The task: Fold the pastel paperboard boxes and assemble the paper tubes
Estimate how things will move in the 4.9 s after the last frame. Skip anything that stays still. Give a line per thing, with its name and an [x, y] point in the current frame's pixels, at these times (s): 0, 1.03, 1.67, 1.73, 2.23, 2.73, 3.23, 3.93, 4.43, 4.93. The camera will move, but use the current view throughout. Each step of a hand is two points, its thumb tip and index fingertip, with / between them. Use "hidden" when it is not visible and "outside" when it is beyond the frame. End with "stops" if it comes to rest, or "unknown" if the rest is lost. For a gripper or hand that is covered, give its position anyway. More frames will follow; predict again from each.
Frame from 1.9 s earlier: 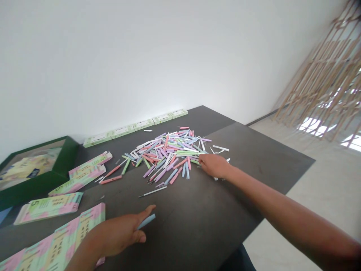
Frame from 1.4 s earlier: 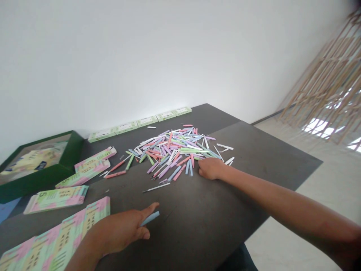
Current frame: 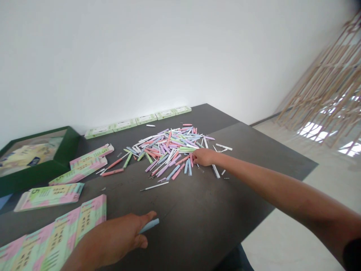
light blue pen barrel: [150, 225] [150, 226] [149, 227] [149, 227] [149, 227] [149, 228] [149, 229] [150, 231] stops
left hand: [140, 243]/[154, 215] [139, 245]/[152, 219] [139, 245]/[152, 220] [139, 245]/[151, 220] [138, 245]/[151, 220] [138, 246]/[151, 221] [137, 247]/[151, 222] [139, 248]/[151, 224] [138, 248]/[151, 223] [138, 251]/[150, 224]
right hand: [196, 163]/[196, 164] [195, 164]/[197, 165] [195, 164]/[196, 165] [195, 164]/[197, 164] [195, 165]/[196, 165] [195, 166]/[196, 165] [196, 165]/[197, 164] [202, 169]/[202, 167] [202, 169]/[199, 168] [204, 170]/[204, 170]

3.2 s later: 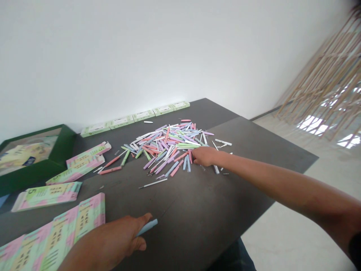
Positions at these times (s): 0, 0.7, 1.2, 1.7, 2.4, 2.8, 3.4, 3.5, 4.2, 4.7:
light blue pen barrel: [148, 226] [149, 228] [148, 228] [148, 229] [149, 230] [148, 230] [149, 232] stops
small translucent pen tip: hidden [195, 164] [195, 164] [195, 164] [195, 164] [195, 164] [195, 172] [195, 172] [195, 175] [195, 177]
left hand: [136, 244]/[150, 218] [138, 245]/[150, 221] [137, 245]/[150, 220] [137, 248]/[150, 220] [136, 248]/[150, 224] [136, 247]/[151, 225] [136, 250]/[151, 225] [137, 250]/[151, 225] [136, 250]/[153, 227] [134, 253]/[152, 228]
right hand: [195, 161]/[196, 160] [201, 165]/[201, 163] [201, 165]/[199, 163] [203, 166]/[203, 165] [206, 159]/[202, 159] [198, 166]/[197, 164] [199, 172]/[197, 169] [199, 173]/[197, 169] [199, 175]/[196, 174] [198, 181]/[196, 181]

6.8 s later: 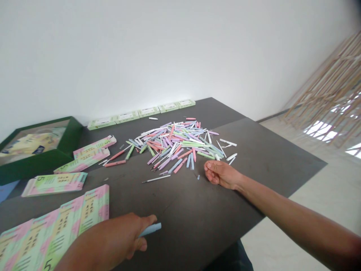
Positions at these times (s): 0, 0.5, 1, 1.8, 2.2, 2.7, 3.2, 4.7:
right hand: [208, 165]/[207, 170] [202, 170]/[206, 174] [200, 173]/[205, 174] [197, 174]/[202, 172] [197, 173]/[202, 172] [198, 174]/[203, 172] [198, 174]/[203, 172] [205, 180]/[200, 178]

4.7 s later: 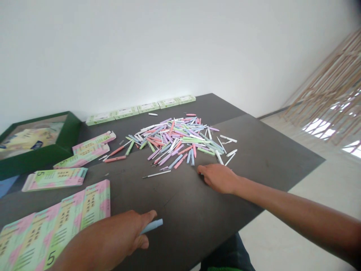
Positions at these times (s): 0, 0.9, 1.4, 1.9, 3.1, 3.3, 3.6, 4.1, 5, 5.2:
light blue pen barrel: [153, 225] [153, 227] [150, 213] [148, 193] [147, 198] [148, 199] [149, 200] [149, 203] [149, 206] [148, 206]
small translucent pen tip: [199, 172] [197, 163] [194, 156] [171, 168] [164, 177] [165, 176] [172, 171] stops
left hand: [140, 241]/[154, 217] [138, 242]/[154, 222] [139, 229]/[153, 210] [149, 204]/[155, 188] [150, 212]/[155, 192] [149, 213]/[156, 194] [151, 213]/[158, 192] [150, 216]/[157, 194] [145, 221]/[155, 196] [145, 222]/[155, 196]
right hand: [205, 176]/[200, 174] [199, 166]/[197, 162] [193, 153]/[191, 156] [170, 171]/[168, 166] [165, 179]/[160, 180] [166, 177]/[161, 178] [170, 172]/[171, 171] stops

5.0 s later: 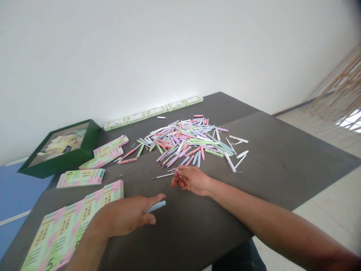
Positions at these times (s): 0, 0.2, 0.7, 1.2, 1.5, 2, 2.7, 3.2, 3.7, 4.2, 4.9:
light blue pen barrel: [157, 206] [157, 206] [155, 201] [155, 196] [156, 197] [156, 199] [157, 203] stops
small translucent pen tip: [178, 172] [178, 171] [178, 172] [177, 171] [177, 172] [179, 174] [189, 160] [195, 153] [197, 154] [198, 153] hidden
left hand: [153, 220]/[163, 197] [153, 220]/[163, 197] [152, 214]/[161, 192] [155, 208]/[160, 189] [156, 209]/[161, 190] [156, 211]/[161, 192] [153, 218]/[164, 201] [152, 217]/[162, 201] [152, 215]/[161, 201] [151, 216]/[159, 207] [151, 217]/[160, 205]
right hand: [176, 173]/[177, 176] [176, 172]/[176, 175] [176, 173]/[176, 175] [176, 173]/[176, 176] [176, 173]/[176, 177] [177, 172]/[176, 178] [189, 163]/[187, 158] [198, 157]/[193, 151] [195, 153]/[191, 150] [198, 158]/[193, 151] [208, 140]/[210, 139]

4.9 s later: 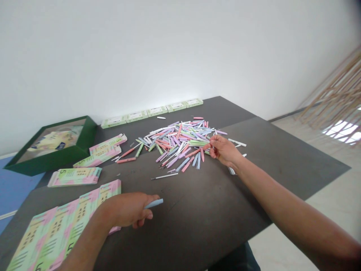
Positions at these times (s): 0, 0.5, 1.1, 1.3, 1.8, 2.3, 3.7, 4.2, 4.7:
light blue pen barrel: [155, 203] [155, 204] [154, 202] [156, 201] [154, 203] [154, 204] [146, 220] [150, 225] [150, 225]
light blue pen cap tube: [199, 162] [199, 162] [199, 162] [199, 162] [200, 161] [202, 160] [171, 187] [162, 184] [160, 187]
left hand: [150, 218]/[159, 206] [150, 217]/[159, 203] [152, 216]/[155, 213] [153, 216]/[155, 213] [153, 217]/[159, 206] [155, 218]/[159, 207] [163, 204]/[158, 179] [162, 206]/[160, 177] [153, 205]/[160, 176]
right hand: [209, 142]/[211, 141] [208, 148]/[210, 149] [202, 158]/[203, 161] [195, 161]/[200, 160] [197, 165]/[202, 164] [202, 166]/[206, 167] [167, 189]/[170, 190] [156, 192]/[159, 189] [145, 195]/[148, 196]

